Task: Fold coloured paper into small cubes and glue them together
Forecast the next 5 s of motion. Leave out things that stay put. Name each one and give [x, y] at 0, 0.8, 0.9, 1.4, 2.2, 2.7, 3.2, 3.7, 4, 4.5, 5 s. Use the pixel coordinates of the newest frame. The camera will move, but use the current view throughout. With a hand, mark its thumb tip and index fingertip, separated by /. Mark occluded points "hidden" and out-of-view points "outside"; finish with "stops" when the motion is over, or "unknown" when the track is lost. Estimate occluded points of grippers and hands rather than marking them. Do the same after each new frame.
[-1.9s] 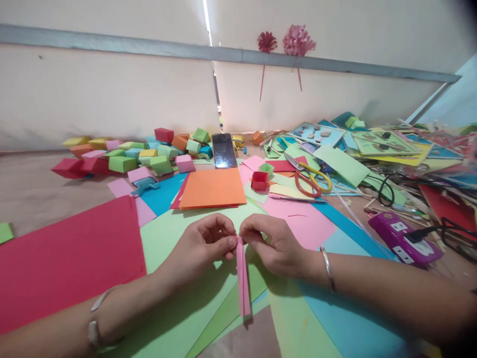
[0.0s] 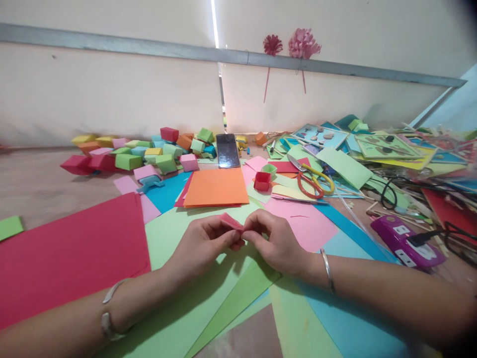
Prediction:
pink paper strip: [233, 224] [247, 242] [246, 251] [243, 262] [245, 263] [241, 224] [242, 219] [237, 223] [247, 249] [246, 252] [245, 254]
left hand: [246, 230]/[243, 236] [246, 238]/[240, 241] [246, 237]/[239, 243] [247, 241]/[239, 237] [246, 232]/[230, 230] [246, 229]/[233, 230] [245, 237]/[238, 229] [247, 238]/[239, 236] [246, 242]/[240, 242] [250, 237]/[242, 237] [251, 237]/[240, 232]
right hand: [245, 233]/[247, 234] [244, 241]/[247, 238] [247, 240]/[246, 239] [251, 238]/[244, 244] [245, 241]/[238, 250] [243, 229]/[243, 235] [243, 229]/[247, 225] [243, 235]/[242, 232] [250, 238]/[243, 242] [251, 235]/[246, 239] [248, 237]/[245, 244]

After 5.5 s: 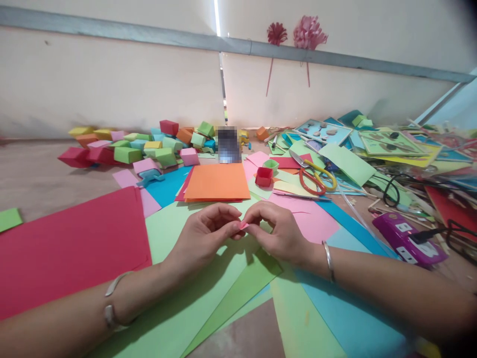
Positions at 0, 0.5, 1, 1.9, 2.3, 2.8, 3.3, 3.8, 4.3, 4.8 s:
pink paper strip: [243, 226] [240, 222] [240, 229] [245, 236] [243, 237] [242, 226] [241, 228] [242, 235] [242, 229] [241, 229]
left hand: [249, 223]/[240, 220] [250, 231]/[240, 222] [249, 234]/[238, 235] [250, 236]/[243, 235] [250, 227]/[237, 226] [249, 226]/[245, 227] [247, 232]/[238, 230] [243, 239]/[238, 236] [245, 234]/[239, 238] [245, 229]/[234, 229]
right hand: [245, 225]/[246, 230] [242, 232]/[246, 222] [245, 236]/[244, 231] [248, 232]/[247, 230] [250, 231]/[242, 241] [247, 225]/[250, 226] [242, 232]/[248, 228] [251, 235]/[247, 235] [241, 234]/[245, 230] [245, 231]/[246, 230]

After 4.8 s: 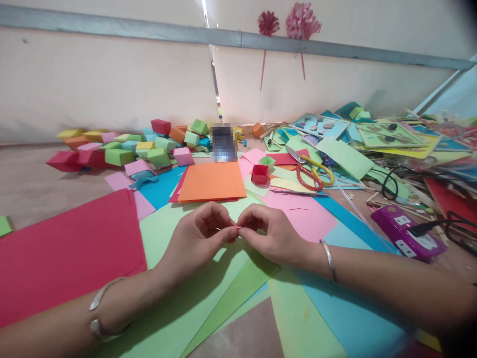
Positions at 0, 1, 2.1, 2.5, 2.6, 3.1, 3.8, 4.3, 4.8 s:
light green paper strip: [289, 185] [289, 185] [289, 185] [289, 185] [289, 185] [289, 185] [283, 166] [330, 193] outside
left hand: [240, 229]/[228, 229] [242, 232]/[219, 234] [237, 224]/[232, 222] [227, 212]/[220, 201] [221, 210]/[214, 196] [221, 213]/[218, 197] [224, 213]/[225, 201] [226, 212]/[229, 208] [223, 212]/[226, 205]
right hand: [241, 231]/[241, 230] [238, 230]/[251, 242] [237, 224]/[243, 221] [263, 183]/[261, 185] [285, 158]/[280, 162] [283, 172]/[284, 169] [276, 160]/[278, 159] [296, 161]/[293, 170] outside

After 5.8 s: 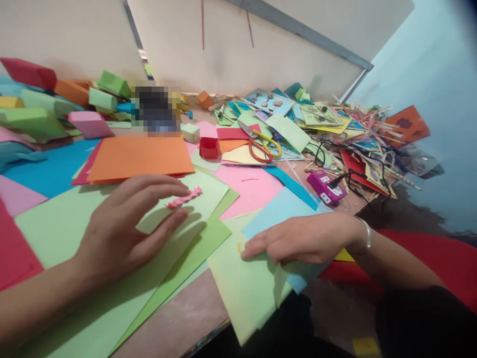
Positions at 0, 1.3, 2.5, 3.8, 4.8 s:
light green paper strip: [280, 278] [183, 184] [178, 183] [195, 187] [191, 188]
left hand: [181, 210]/[190, 202] [174, 207]/[180, 210] [167, 200]/[168, 211] [173, 207]/[183, 216] [168, 206]/[171, 224]
right hand: [278, 258]/[287, 279] [193, 184]/[203, 192] [215, 185]/[216, 193] [221, 196]/[230, 200] [218, 197]/[230, 200]

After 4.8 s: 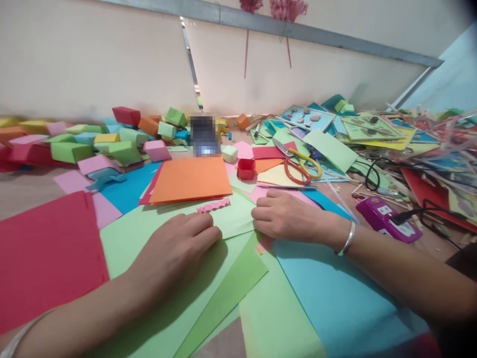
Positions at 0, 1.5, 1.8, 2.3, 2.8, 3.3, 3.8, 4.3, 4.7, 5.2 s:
light green paper strip: [236, 226] [237, 231] [239, 233] [238, 231] [242, 230] [242, 231] [226, 239] [233, 219] [221, 223] [210, 260]
left hand: [209, 233]/[209, 250] [210, 240]/[214, 249] [225, 251]/[218, 257] [229, 255]/[230, 237] [229, 255]/[231, 236] [251, 266]/[243, 224] [217, 259]/[188, 277] [215, 229]/[217, 217] [216, 206]/[218, 213] [237, 242]/[226, 256]
right hand: [255, 224]/[267, 228] [260, 224]/[270, 230] [259, 229]/[270, 235] [258, 245]/[258, 249] [277, 234]/[281, 246] [262, 237]/[266, 247] [265, 236]/[269, 248] [263, 216]/[262, 226] [248, 233]/[251, 246] [235, 235]/[233, 236]

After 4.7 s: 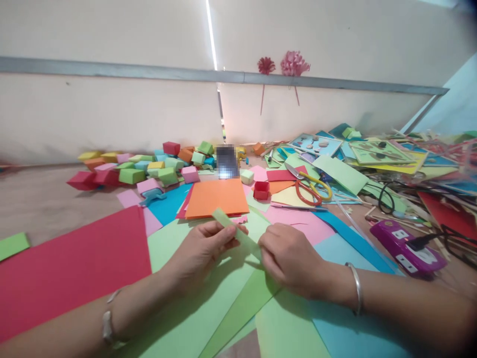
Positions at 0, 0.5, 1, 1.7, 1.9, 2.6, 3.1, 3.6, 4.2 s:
light green paper strip: [241, 237] [234, 266] [233, 270] [250, 244] [250, 246] [251, 253] [252, 233] [250, 231] [245, 235]
left hand: [239, 222]/[239, 228] [257, 252]/[246, 266] [255, 249]/[248, 274] [246, 250]/[241, 265] [245, 251]/[242, 267] [246, 255]/[242, 275] [238, 236]/[228, 255] [233, 228]/[231, 224] [229, 236]/[230, 244]
right hand: [264, 248]/[267, 260] [254, 247]/[252, 248] [252, 260]/[254, 264] [263, 239]/[266, 246] [258, 249]/[257, 248] [261, 250]/[262, 257] [276, 234]/[278, 237] [276, 228]/[275, 233] [265, 228]/[258, 226]

